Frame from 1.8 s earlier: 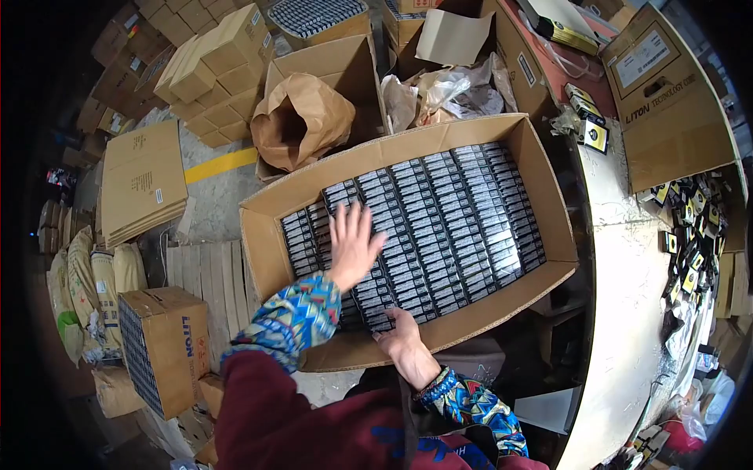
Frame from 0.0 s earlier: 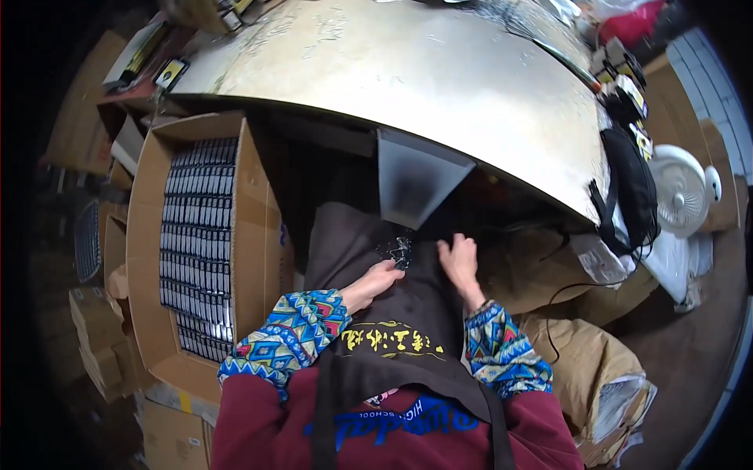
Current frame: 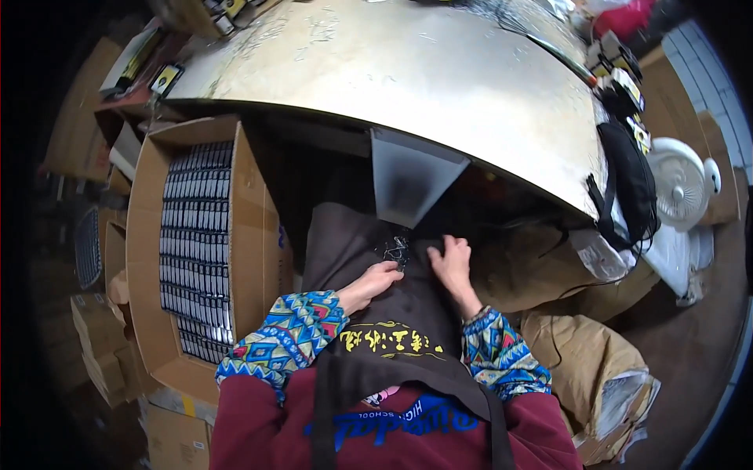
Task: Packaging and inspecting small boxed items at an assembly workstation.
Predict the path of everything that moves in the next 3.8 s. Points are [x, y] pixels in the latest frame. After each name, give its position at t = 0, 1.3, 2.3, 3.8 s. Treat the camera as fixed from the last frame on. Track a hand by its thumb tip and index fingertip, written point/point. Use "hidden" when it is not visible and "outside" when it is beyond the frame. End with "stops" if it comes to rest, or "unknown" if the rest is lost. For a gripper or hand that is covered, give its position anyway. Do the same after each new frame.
metal hand rake with red-tipped handle: [551, 49] [551, 49] [534, 50] [623, 15]
small handful of wire hooks: [395, 251] [334, 123] hidden hidden
large tangled clump of wire hooks: [485, 8] [485, 8] [465, 40] outside
left hand: [401, 273]/[395, 258] [335, 99]/[343, 109] [426, 26]/[422, 16] outside
right hand: [432, 246]/[443, 238] [460, 189]/[447, 174] [577, 82]/[573, 75] [697, 65]/[674, 33]

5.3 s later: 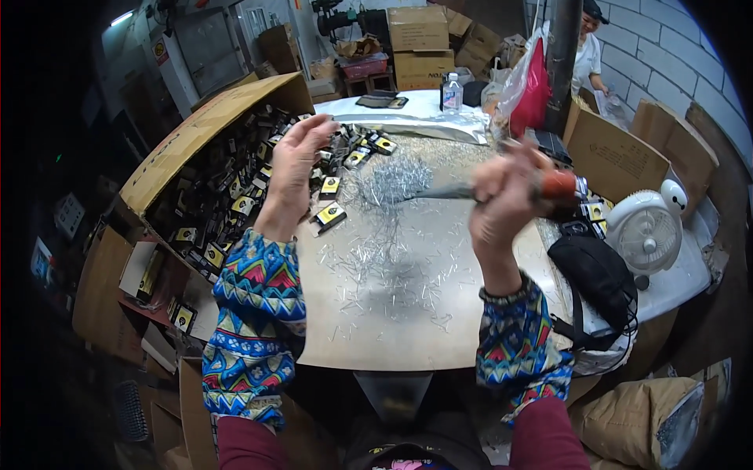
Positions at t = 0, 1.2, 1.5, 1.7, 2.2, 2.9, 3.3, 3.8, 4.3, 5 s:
metal hand rake with red-tipped handle: [465, 190] [501, 257] [515, 263] stops
large tangled clump of wire hooks: [394, 184] [346, 155] [380, 172] [423, 191] [439, 135] [452, 205] [460, 177] [459, 176] [461, 140] [471, 165]
left hand: [329, 125]/[328, 116] [334, 145]/[335, 138] [377, 152]/[370, 143] [382, 181]/[367, 162] [378, 281]/[377, 260] [378, 282]/[374, 261] [375, 283]/[371, 263] unknown
right hand: [529, 146]/[514, 153] [493, 301]/[491, 297] [418, 239]/[423, 197] [427, 175]/[422, 172] [435, 142]/[441, 129] [467, 212]/[467, 193] [471, 160]/[468, 149] [456, 163]/[457, 163] [459, 126]/[456, 130] [478, 156]/[469, 156]

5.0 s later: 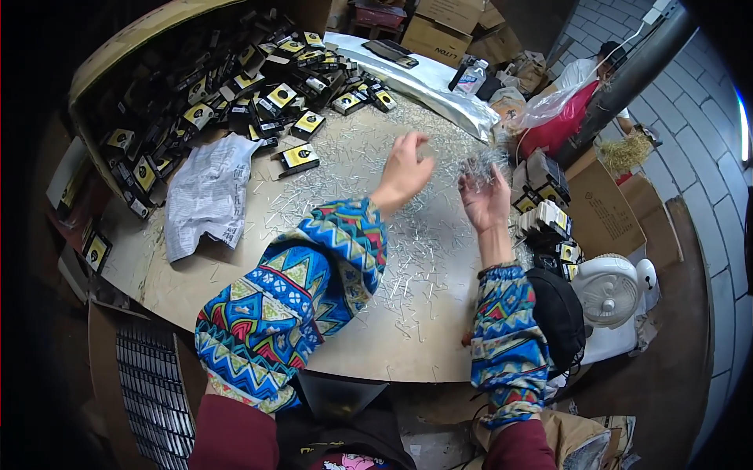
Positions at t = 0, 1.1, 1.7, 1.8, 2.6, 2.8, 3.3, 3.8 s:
crumpled white printed paper: [209, 195] [209, 195] [209, 195] [209, 195] [198, 132] [224, 49] [207, 110] [207, 110]
small black and yellow box: [299, 159] [299, 159] [299, 159] [299, 159] [299, 159] [299, 159] [297, 141] [252, 249]
left hand: [435, 156]/[426, 139] [399, 217]/[397, 193] [415, 247]/[416, 230] [423, 271]/[428, 251] [180, 168]/[189, 151] [203, 97]/[213, 73] [301, 159]/[292, 122] [246, 275]/[235, 233]
right hand: [493, 161]/[482, 156] [469, 195]/[472, 194] [485, 208]/[486, 199] [484, 205]/[483, 199] [387, 163]/[389, 160] [391, 160]/[392, 155] [367, 188]/[364, 187] [345, 324]/[339, 296]

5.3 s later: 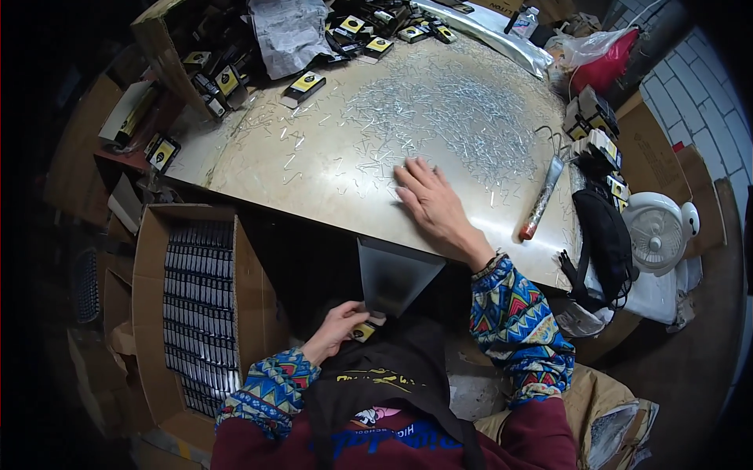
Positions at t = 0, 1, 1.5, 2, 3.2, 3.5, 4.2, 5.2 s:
small black and yellow box: [366, 328] [372, 330] [360, 311] [371, 303] [178, 150] [182, 144] stops
small black and yellow box: [304, 87] [304, 87] [304, 87] [304, 87] [304, 87] [304, 87] [312, 101] [377, 335]
left hand: [364, 311]/[367, 307] [388, 337]/[365, 302] [378, 323]/[347, 288] [379, 309]/[361, 280] [189, 147]/[157, 140] [258, 112]/[251, 103] [313, 104]/[305, 94] [379, 324]/[381, 317]
right hand: [401, 194]/[399, 168] [384, 327]/[368, 306] [378, 326]/[376, 305] [379, 305]/[378, 290] [438, 267]/[433, 253] [436, 233]/[429, 216] [455, 188]/[462, 165] [396, 265]/[393, 239]

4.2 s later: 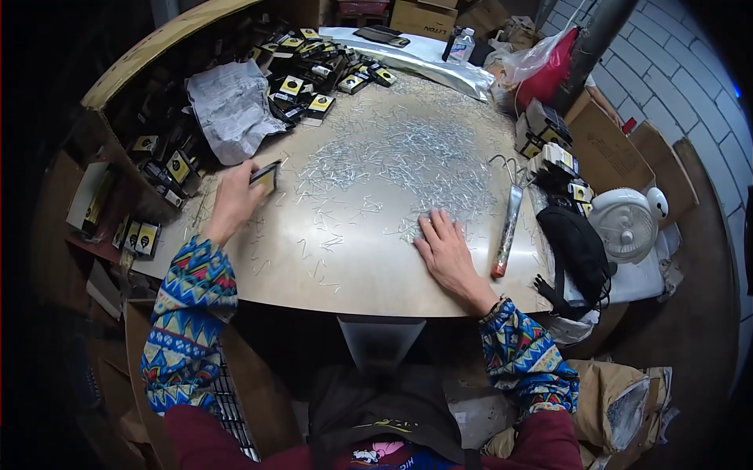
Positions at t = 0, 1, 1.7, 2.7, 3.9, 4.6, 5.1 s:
small black and yellow box: [264, 177] [374, 391] [359, 389] [364, 369] hidden [155, 242] [155, 242]
small black and yellow box: [179, 166] [179, 166] [179, 166] [179, 166] hidden hidden [213, 196]
left hand: [266, 182]/[256, 171] [374, 380]/[375, 374] [371, 397]/[352, 369] [378, 374]/[351, 349] [194, 187]/[197, 176] [219, 180]/[214, 167] [207, 192]/[214, 192]
right hand: [418, 241]/[422, 216] [377, 334]/[369, 310] [380, 404]/[361, 386] [374, 367]/[371, 357] [436, 214]/[436, 194] [404, 243]/[401, 223] [426, 247]/[425, 226]

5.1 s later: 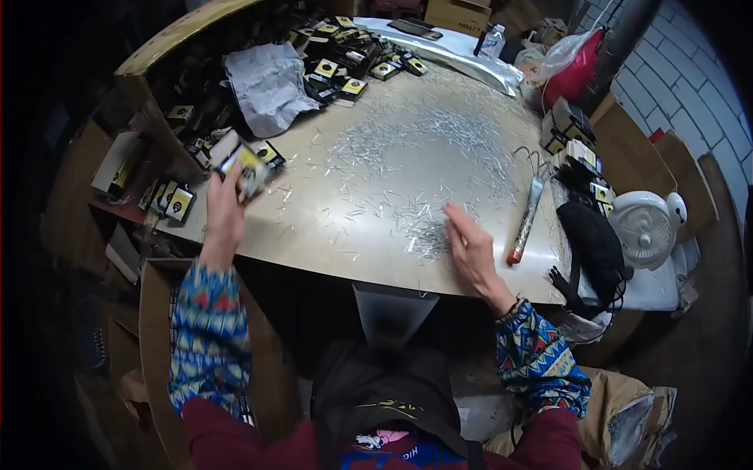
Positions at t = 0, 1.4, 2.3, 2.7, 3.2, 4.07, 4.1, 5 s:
small black and yellow box: [241, 166] [373, 366] [372, 334] [375, 334] [375, 337] [373, 337] [373, 337] [370, 331]
left hand: [236, 161]/[242, 162] [379, 377]/[366, 347] [389, 347]/[363, 310] [391, 345]/[368, 311] [386, 348]/[367, 310] [389, 344]/[368, 310] [389, 345]/[371, 313] [381, 337]/[361, 310]
right hand: [445, 228]/[445, 208] [394, 360]/[383, 350] [404, 318]/[399, 311] [386, 330]/[386, 317] [387, 326]/[383, 315] [383, 337]/[383, 323] [383, 339]/[383, 325] [380, 330]/[379, 317]

